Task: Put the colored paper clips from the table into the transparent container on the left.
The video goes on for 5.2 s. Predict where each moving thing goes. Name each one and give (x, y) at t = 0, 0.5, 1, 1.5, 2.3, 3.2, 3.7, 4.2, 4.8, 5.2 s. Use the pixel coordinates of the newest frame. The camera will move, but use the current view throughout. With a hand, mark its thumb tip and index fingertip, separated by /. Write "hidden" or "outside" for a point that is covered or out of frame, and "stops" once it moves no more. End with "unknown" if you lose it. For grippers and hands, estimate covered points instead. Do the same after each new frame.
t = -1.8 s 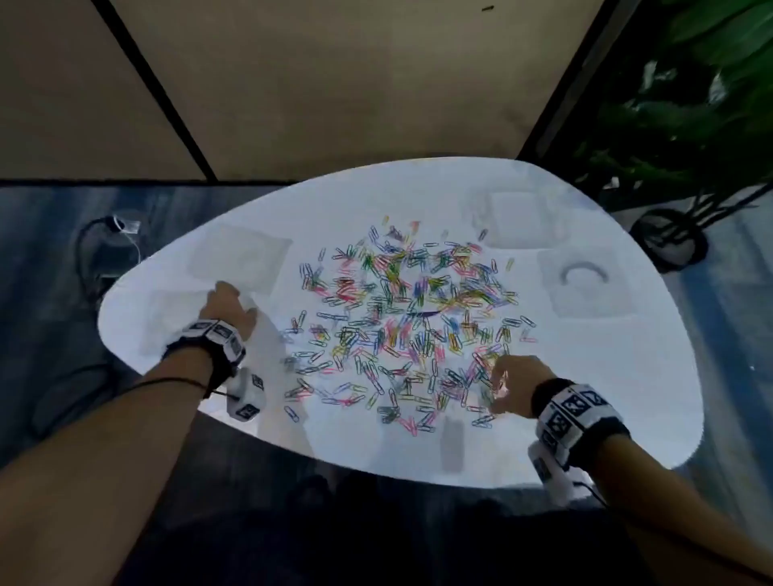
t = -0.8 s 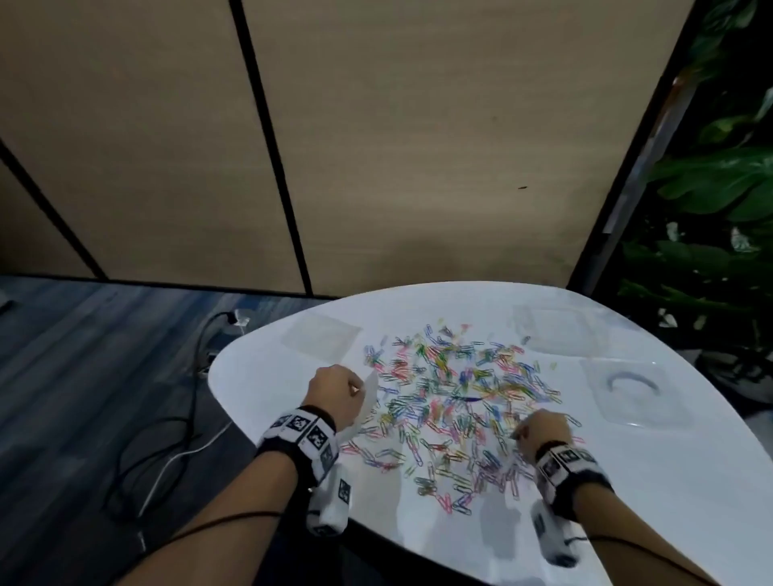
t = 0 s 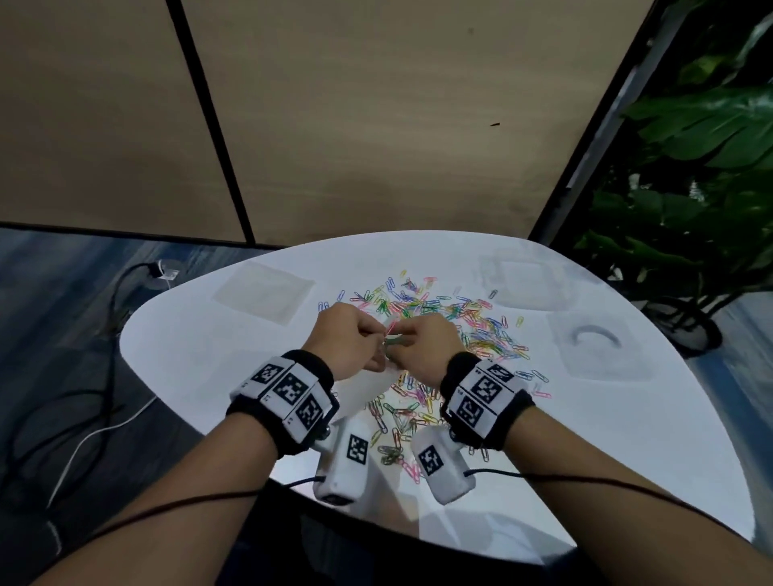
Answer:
small clear plastic bag: (366, 387) (386, 360) (380, 359) (389, 363) (403, 380) (360, 349) (369, 360) (401, 379) (399, 379) (395, 364)
left hand: (371, 338)/(381, 336) (368, 323)/(377, 326) (367, 324)/(374, 324) (383, 328)/(388, 335) (409, 328)/(422, 334) (350, 312)/(360, 312) (362, 323)/(372, 320) (399, 329)/(408, 325) (400, 329)/(409, 324) (383, 323)/(394, 332)
right hand: (391, 347)/(383, 342) (478, 361)/(479, 344) (471, 419)/(477, 405) (465, 336)/(463, 340) (429, 344)/(415, 342) (450, 431)/(439, 402) (461, 359)/(463, 356) (404, 355)/(401, 343) (418, 344)/(404, 341) (427, 332)/(414, 328)

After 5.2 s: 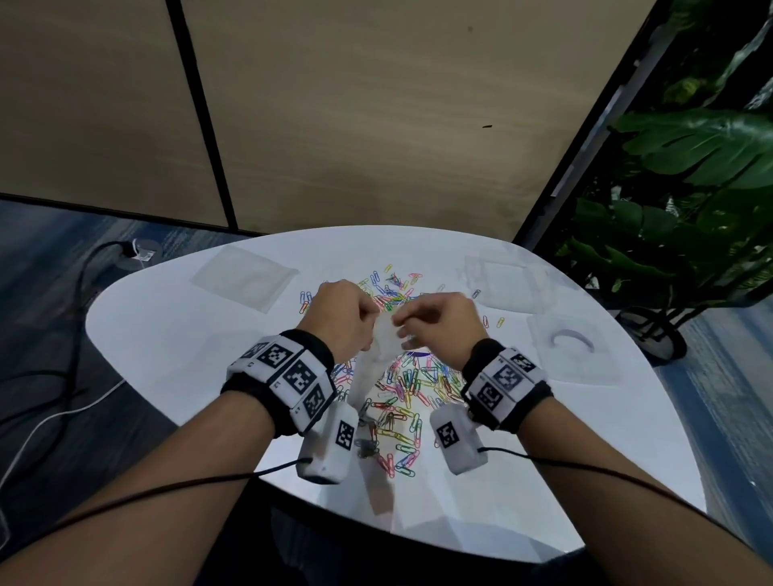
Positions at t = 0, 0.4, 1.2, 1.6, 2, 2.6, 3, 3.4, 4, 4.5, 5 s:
small clear plastic bag: (376, 355) (354, 330) (374, 349) (380, 376) (380, 372) (379, 342) (375, 351) (375, 350) (369, 373) (363, 346) (307, 352)
left hand: (366, 314)/(376, 323) (350, 290)/(352, 297) (366, 311)/(372, 321) (388, 318)/(398, 319) (383, 316)/(389, 325) (368, 307)/(379, 320) (368, 316)/(378, 324) (364, 320)/(374, 328) (370, 317)/(381, 326) (345, 309)/(356, 325) (287, 314)/(301, 315)
right hand: (409, 325)/(397, 321) (450, 399)/(431, 363) (421, 307)/(414, 305) (405, 340)/(392, 341) (412, 343)/(392, 345) (479, 382)/(495, 359) (453, 385)/(440, 370) (446, 371)/(447, 383) (389, 339)/(381, 331) (471, 355)/(467, 341) (420, 420)/(420, 370)

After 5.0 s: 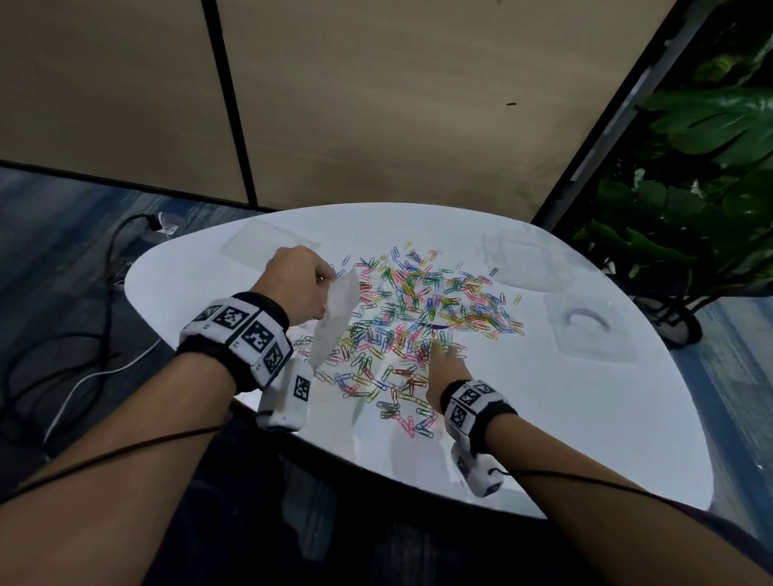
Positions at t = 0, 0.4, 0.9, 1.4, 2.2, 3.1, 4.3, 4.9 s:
small clear plastic bag: (336, 315) (323, 323) (343, 320) (335, 340) (325, 322) (330, 331) (239, 301) (258, 308)
pile of colored paper clips: (413, 326) (413, 326) (413, 326) (413, 326) (413, 326) (413, 326) (340, 303) (305, 293)
left hand: (318, 279)/(331, 281) (310, 285)/(325, 290) (331, 286)/(343, 294) (336, 284)/(350, 282) (317, 282)/(330, 283) (322, 291)/(333, 293) (208, 283)/(228, 283) (236, 289)/(251, 286)
right hand: (438, 387)/(438, 342) (432, 348)/(434, 356) (390, 278)/(384, 281) (369, 309)/(346, 310) (406, 422)/(413, 371) (404, 304)/(399, 303) (290, 387)/(280, 355) (345, 329)/(340, 328)

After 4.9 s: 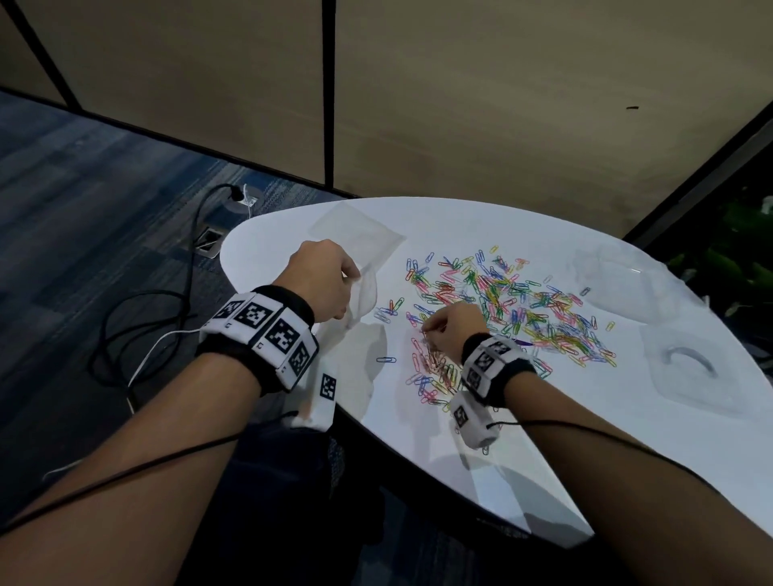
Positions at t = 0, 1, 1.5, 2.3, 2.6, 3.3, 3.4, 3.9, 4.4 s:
small clear plastic bag: (358, 300) (365, 335) (359, 288) (379, 307) (392, 307) (388, 342) (386, 334) (391, 311) (404, 311)
pile of colored paper clips: (498, 314) (498, 314) (498, 314) (498, 314) (498, 314) (498, 314) (498, 314) (500, 327) (550, 323)
left hand: (341, 277)/(353, 276) (364, 283)/(380, 288) (338, 266)/(352, 266) (361, 277)/(376, 278) (380, 280)/(391, 280) (387, 296)/(405, 307) (384, 290)/(399, 287) (371, 303)/(387, 282) (389, 296)/(400, 283)
right hand: (430, 331)/(424, 329) (385, 311)/(372, 307) (357, 409)/(338, 375) (449, 340)/(444, 335) (445, 286)/(446, 277) (413, 310)/(395, 315) (417, 304)/(396, 300) (432, 412)/(407, 385) (461, 365)/(453, 366)

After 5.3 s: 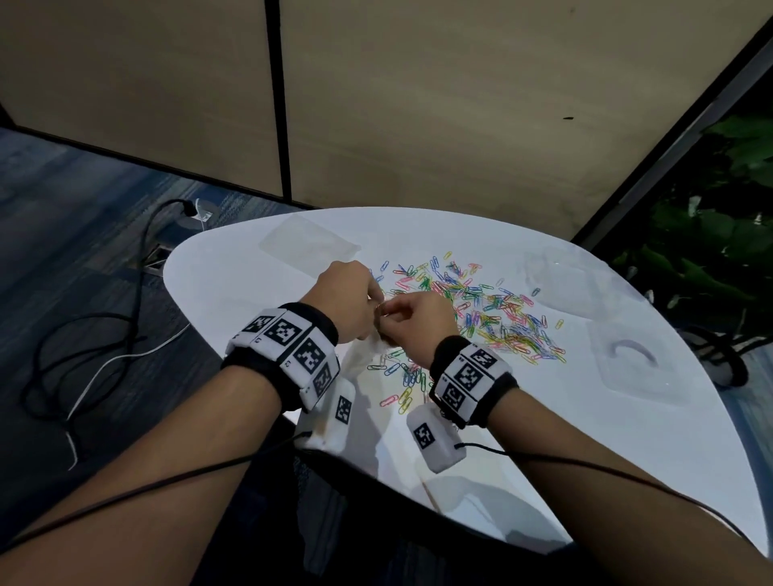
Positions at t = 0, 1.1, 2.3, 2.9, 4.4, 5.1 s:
small clear plastic bag: (361, 350) (368, 330) (380, 359) (384, 359) (383, 337) (379, 338)
left hand: (368, 301)/(379, 304) (355, 303)/(368, 296) (388, 312)/(405, 314) (383, 306)/(399, 312) (367, 305)/(380, 301) (365, 301)/(379, 298)
right hand: (382, 319)/(378, 316) (439, 403)/(458, 363) (402, 330)/(390, 329) (399, 328)/(387, 330) (442, 333)/(443, 326) (423, 310)/(398, 314)

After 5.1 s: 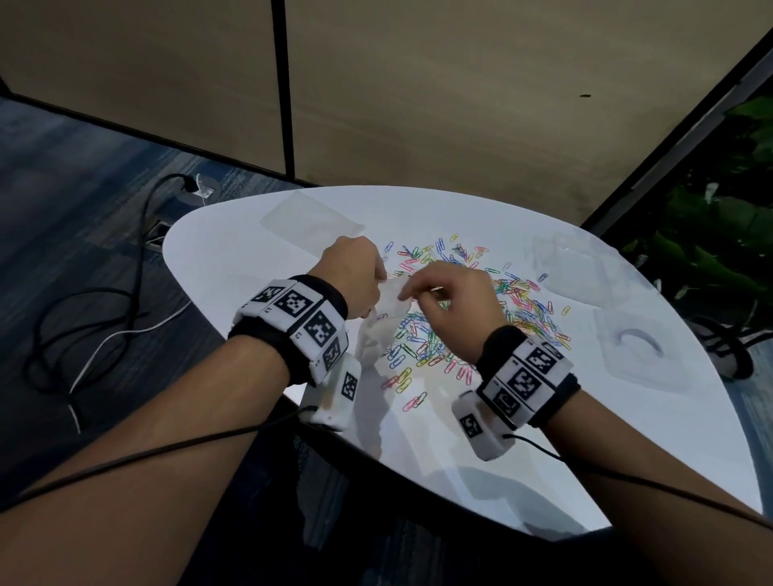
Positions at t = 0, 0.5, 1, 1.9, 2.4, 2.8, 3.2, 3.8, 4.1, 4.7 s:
small clear plastic bag: (382, 319) (375, 311) (384, 310) (373, 336) (384, 315) (367, 312) (368, 314) (367, 340) (374, 342) (372, 317)
left hand: (369, 280)/(383, 278) (360, 288)/(377, 277) (367, 285)/(383, 281) (383, 281)/(397, 289) (368, 276)/(380, 277) (349, 287)/(366, 276) (353, 289)/(369, 277) (378, 291)/(390, 299) (381, 288)/(393, 297) (355, 288)/(368, 278)
right hand: (428, 291)/(403, 294) (438, 374)/(420, 344) (465, 348)/(456, 349) (395, 308)/(384, 296) (474, 339)/(475, 311) (448, 356)/(444, 334) (468, 334)/(468, 331) (386, 314)/(384, 306) (403, 314)/(386, 308) (467, 396)/(494, 346)

